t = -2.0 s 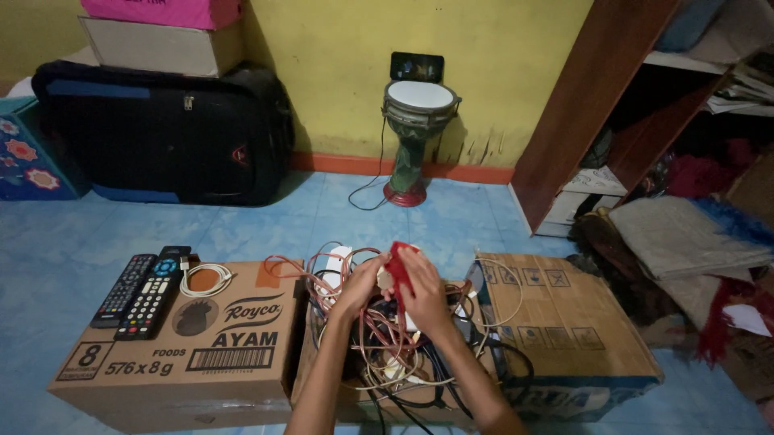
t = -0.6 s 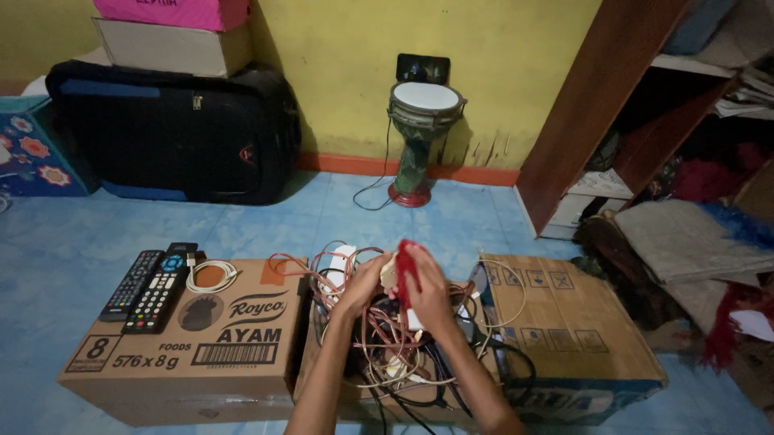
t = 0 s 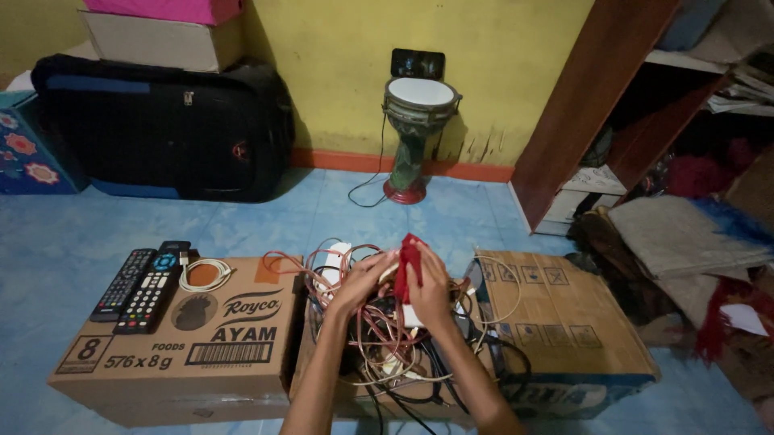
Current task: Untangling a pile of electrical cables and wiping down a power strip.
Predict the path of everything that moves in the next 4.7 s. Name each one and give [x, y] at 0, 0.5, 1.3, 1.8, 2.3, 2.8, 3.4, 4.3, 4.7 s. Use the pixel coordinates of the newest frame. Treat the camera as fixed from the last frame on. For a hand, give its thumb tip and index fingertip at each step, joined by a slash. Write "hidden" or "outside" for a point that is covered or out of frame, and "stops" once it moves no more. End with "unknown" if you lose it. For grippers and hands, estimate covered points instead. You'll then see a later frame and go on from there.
cream power strip: [391, 269] [394, 268] [387, 261] [383, 262] [390, 261] [392, 268] [387, 261] [386, 258] [407, 241]
left hand: [390, 255]/[403, 253] [394, 259]/[400, 251] [379, 250]/[394, 257] [378, 254]/[386, 263] [378, 256]/[389, 260] [393, 261]/[401, 271] [386, 252]/[398, 265] [376, 248]/[392, 261] [376, 252]/[392, 266]
right hand: [413, 264]/[414, 246] [414, 264]/[414, 247] [395, 278]/[399, 251] [405, 274]/[407, 246] [409, 268]/[415, 243] [404, 272]/[409, 245] [409, 267]/[413, 241] [398, 283]/[399, 253] [390, 285]/[389, 258]

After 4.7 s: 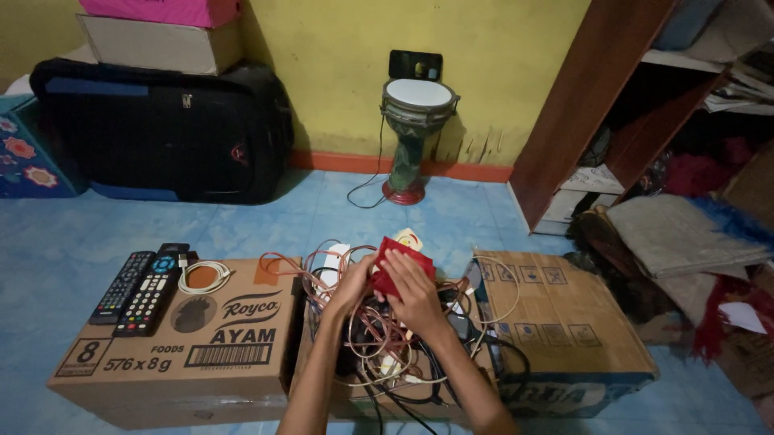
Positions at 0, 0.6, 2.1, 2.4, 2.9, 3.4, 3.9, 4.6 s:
cream power strip: [403, 242] [381, 265] [382, 262] [387, 259] [401, 246] [403, 243] [392, 256] [384, 260]
left hand: [372, 253]/[389, 266] [376, 253]/[384, 278] [374, 250]/[385, 272] [374, 249]/[386, 271] [371, 248]/[383, 266] [374, 251]/[390, 263] [390, 263]/[395, 257] [382, 266]/[393, 254]
right hand: [387, 285]/[385, 259] [402, 273]/[409, 244] [396, 281]/[397, 254] [405, 272]/[411, 246] [390, 291]/[383, 264] [398, 276]/[393, 254] [418, 261]/[422, 240] [401, 273]/[406, 245]

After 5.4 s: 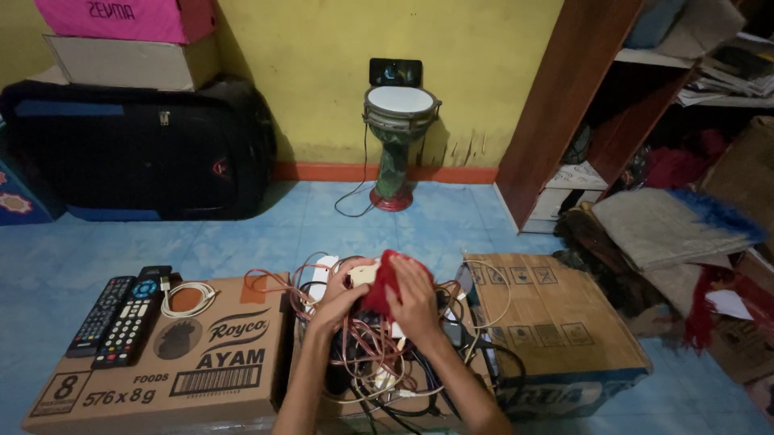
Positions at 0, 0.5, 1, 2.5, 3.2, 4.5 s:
cream power strip: [365, 275] [367, 276] [368, 274] [371, 270] [370, 260] [373, 267]
left hand: [369, 289]/[372, 264] [370, 290]/[374, 262] [369, 291]/[372, 259] [353, 262]/[363, 271] [354, 261]/[369, 284] [362, 270]/[374, 284]
right hand: [386, 288]/[386, 265] [388, 286]/[393, 263] [385, 287]/[389, 265] [393, 284]/[399, 260] [395, 289]/[394, 268] [397, 285]/[398, 279]

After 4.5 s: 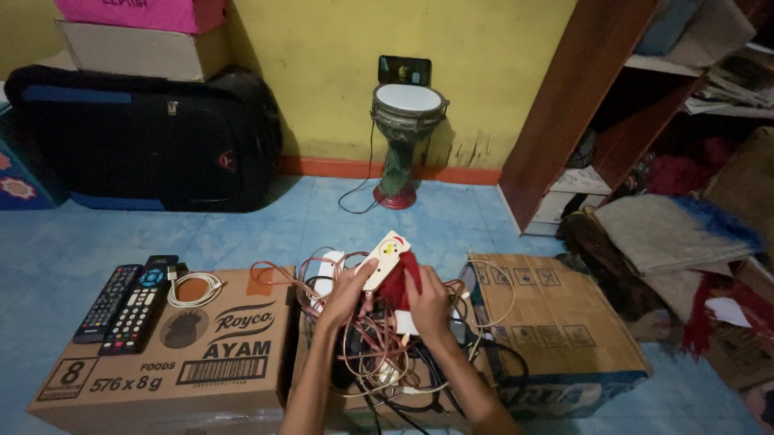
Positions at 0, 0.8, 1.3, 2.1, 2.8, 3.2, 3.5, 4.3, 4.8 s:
red cloth: [402, 278] [398, 277] [393, 280] [400, 276] [393, 286] [387, 291] stops
right hand: [406, 280]/[407, 273] [400, 277]/[404, 278] [394, 278]/[400, 275] [400, 278]/[408, 274] [400, 286]/[402, 285] stops

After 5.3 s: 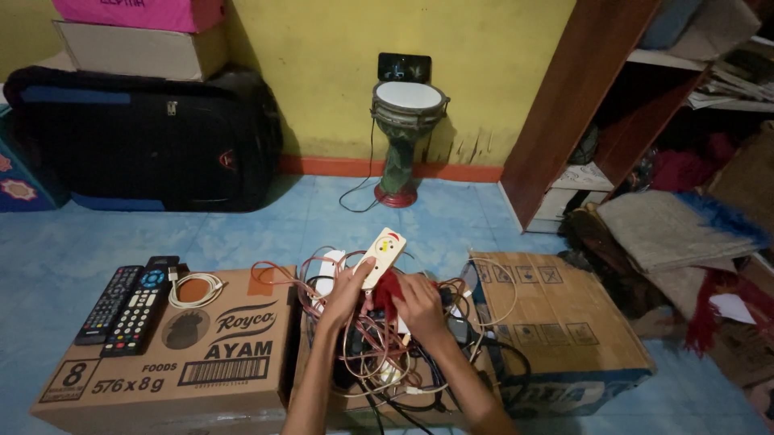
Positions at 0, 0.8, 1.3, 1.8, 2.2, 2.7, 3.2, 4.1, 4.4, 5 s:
red cloth: [387, 289] [388, 287] [387, 288] [385, 290] [391, 286] [399, 281] [402, 279] [395, 284] [398, 280] [412, 261]
right hand: [394, 293]/[398, 276] [393, 292]/[394, 273] [395, 290]/[397, 271] [392, 294]/[394, 278] [400, 286]/[404, 273] [409, 277]/[408, 271] [411, 276]/[412, 267] [407, 279]/[407, 268] [406, 282]/[406, 277] [399, 284]/[388, 267]

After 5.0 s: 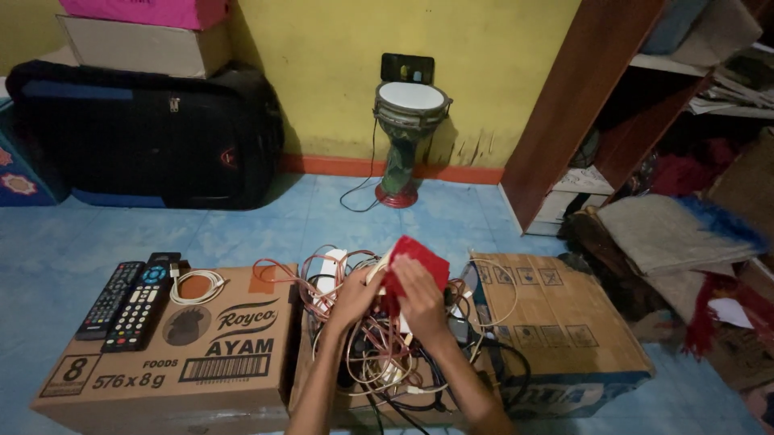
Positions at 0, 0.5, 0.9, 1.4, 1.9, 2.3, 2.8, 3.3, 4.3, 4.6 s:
red cloth: [414, 261] [409, 266] [406, 273] [399, 281] [398, 277] [406, 275] [403, 278] [402, 278] [395, 282] [396, 281]
right hand: [401, 284]/[390, 266] [404, 287]/[392, 268] [409, 279]/[409, 261] [404, 281]/[408, 260] [405, 278]/[409, 260] [413, 277]/[415, 264] [409, 278]/[410, 265] [407, 282]/[409, 265] [404, 281]/[401, 268] [401, 283]/[402, 270]

